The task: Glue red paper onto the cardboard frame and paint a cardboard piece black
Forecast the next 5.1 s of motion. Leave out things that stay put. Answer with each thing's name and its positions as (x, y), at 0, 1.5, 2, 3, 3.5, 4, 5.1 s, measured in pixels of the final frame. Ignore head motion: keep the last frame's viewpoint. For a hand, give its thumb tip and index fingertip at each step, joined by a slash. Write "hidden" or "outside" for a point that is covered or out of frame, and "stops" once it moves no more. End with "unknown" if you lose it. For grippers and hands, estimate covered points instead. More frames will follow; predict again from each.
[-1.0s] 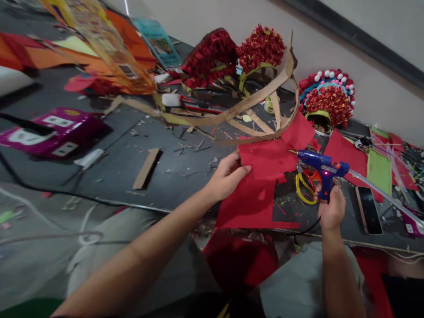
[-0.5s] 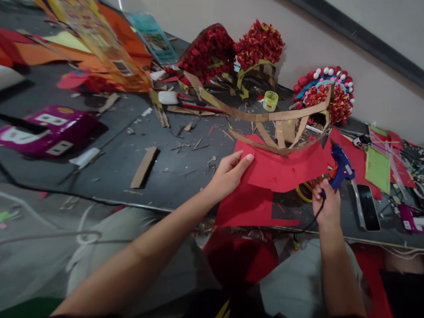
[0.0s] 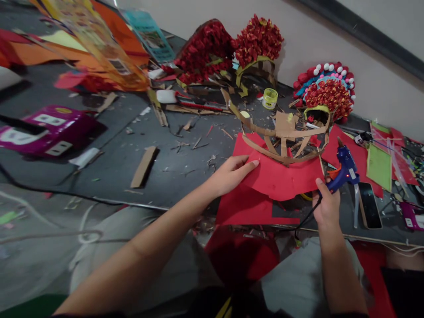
blue hot glue gun: (346, 166) (345, 166) (348, 166) (342, 169) (334, 174) (335, 175) (353, 172)
black power cord: (309, 215) (308, 215) (309, 214) (303, 215) (296, 216) (296, 217) (307, 214)
left hand: (263, 162)/(248, 173) (262, 168)/(253, 173) (252, 172)/(245, 175) (250, 154)/(248, 153) (252, 153)/(250, 153) (249, 151)/(250, 153) (237, 143)/(237, 139)
right hand: (316, 180)/(325, 179) (316, 180)/(325, 179) (319, 180)/(329, 179) (311, 181)/(320, 180) (298, 188)/(309, 188) (299, 188)/(309, 187) (321, 181)/(329, 182)

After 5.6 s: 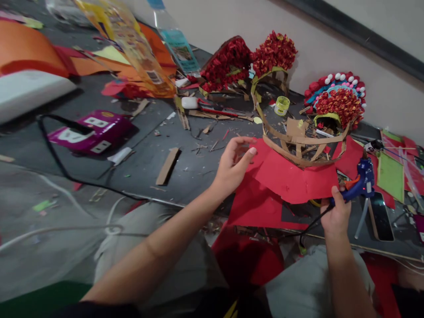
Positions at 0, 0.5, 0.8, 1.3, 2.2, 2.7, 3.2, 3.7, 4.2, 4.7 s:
cardboard crown frame with red paper: (298, 159) (293, 151) (294, 150) (287, 160) (293, 161) (287, 167) (294, 166) (293, 162) (296, 161) (298, 161)
blue hot glue gun: (364, 179) (365, 178) (367, 180) (345, 182) (358, 181) (355, 176) (365, 180) (365, 183) (370, 182) (371, 181)
left hand: (257, 152)/(253, 144) (270, 163)/(267, 160) (271, 166)/(267, 162) (273, 168)/(257, 162) (257, 155)/(249, 170) (256, 152)/(252, 151) (264, 160)/(260, 159) (264, 160)/(262, 166) (258, 156)/(258, 165) (264, 155)/(263, 159)
right hand: (333, 187)/(340, 189) (342, 186)/(340, 185) (340, 186)/(340, 188) (314, 190)/(322, 191) (324, 189)/(333, 190) (330, 186)/(334, 189) (332, 186)/(338, 189) (327, 188)/(335, 192) (333, 187)/(341, 191) (334, 187)/(342, 191)

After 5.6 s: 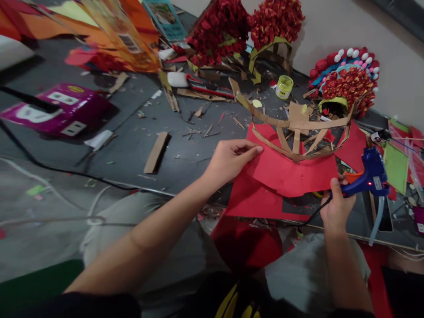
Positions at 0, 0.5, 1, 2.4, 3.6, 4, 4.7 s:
cardboard crown frame with red paper: (296, 152) (299, 152) (301, 150) (290, 155) (292, 153) (299, 151) (292, 120)
blue hot glue gun: (373, 173) (374, 172) (375, 172) (357, 171) (357, 173) (363, 175) (381, 178)
left hand: (261, 149)/(260, 154) (253, 140)/(252, 147) (214, 107)/(212, 126) (279, 175)/(280, 171) (280, 179)/(285, 165) (276, 169)/(280, 162) (253, 143)/(255, 143)
right hand: (333, 178)/(341, 183) (337, 178)/(343, 183) (340, 178)/(345, 180) (322, 180)/(330, 184) (324, 183)/(331, 183) (331, 183)/(337, 184) (345, 187)/(343, 189)

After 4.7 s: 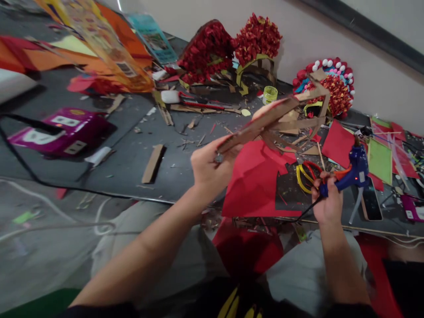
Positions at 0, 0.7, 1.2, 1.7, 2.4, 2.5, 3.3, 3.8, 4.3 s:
cardboard crown frame with red paper: (275, 124) (266, 130) (234, 111) (252, 120) (254, 128) stops
blue hot glue gun: (358, 168) (354, 167) (340, 161) (326, 161) (322, 161) (325, 157) stops
black power cord: (307, 210) (307, 209) (316, 215) (318, 219) (315, 222) (316, 221) (320, 221) (320, 220) (309, 215)
small red paper scrap: (289, 157) (289, 157) (289, 157) (289, 157) (289, 157) (289, 157) (305, 198) (291, 197) hidden
left hand: (240, 146)/(243, 146) (232, 134)/(229, 135) (218, 135)/(220, 134) (254, 157)/(243, 167) (257, 190)/(258, 182) (269, 180)/(267, 171) (289, 190)/(297, 183) (264, 188)/(286, 177) (259, 218)/(259, 210)
right hand: (328, 179)/(328, 182) (323, 177)/(328, 182) (333, 173)/(331, 174) (323, 172)/(328, 171) (320, 171)/(322, 169) (321, 170)/(323, 169) stops

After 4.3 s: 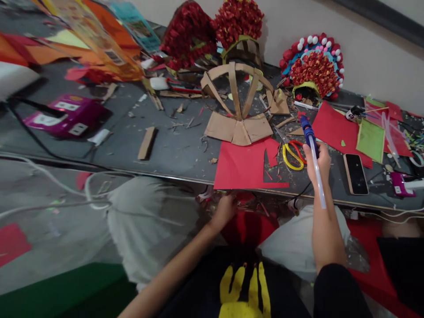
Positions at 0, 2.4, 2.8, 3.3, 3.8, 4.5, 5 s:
blue hot glue gun: (309, 133) (319, 133) (306, 136) (299, 136) stops
black power cord: (299, 194) (251, 169) (252, 154) (260, 155) (265, 159) (266, 164) (266, 163)
left hand: (251, 197)/(251, 190) (242, 175)/(240, 181) (245, 153)/(248, 158) (246, 151)/(246, 162) (252, 155)/(249, 167) (260, 164)/(263, 159) (260, 164)/(262, 164)
right hand: (306, 147)/(309, 146) (313, 144)/(318, 144) (302, 148)/(309, 147) (276, 161)/(272, 155) (278, 165)/(272, 164) (271, 164)/(268, 176) (273, 166)/(268, 163)

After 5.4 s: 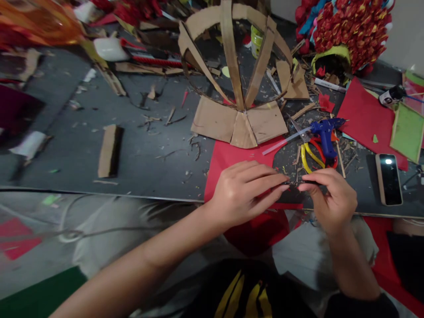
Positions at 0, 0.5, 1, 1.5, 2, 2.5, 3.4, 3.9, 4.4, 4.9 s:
black power cord: (295, 181) (290, 183) (285, 182) (287, 182) (285, 184) (283, 181) stops
left hand: (285, 186)/(285, 181) (285, 187)/(286, 184) (281, 182)/(283, 185) (284, 185)/(287, 189) (282, 185)/(286, 191) (279, 186)/(279, 188) (273, 177)/(270, 186) (280, 184)/(282, 184) stops
right hand: (302, 183)/(299, 181) (294, 187)/(287, 181) (290, 187)/(285, 180) (294, 186)/(287, 179) (294, 187)/(283, 180) (291, 186)/(282, 179) (295, 182)/(285, 176) (294, 182)/(285, 176) (293, 184)/(284, 178) (292, 185)/(285, 178)

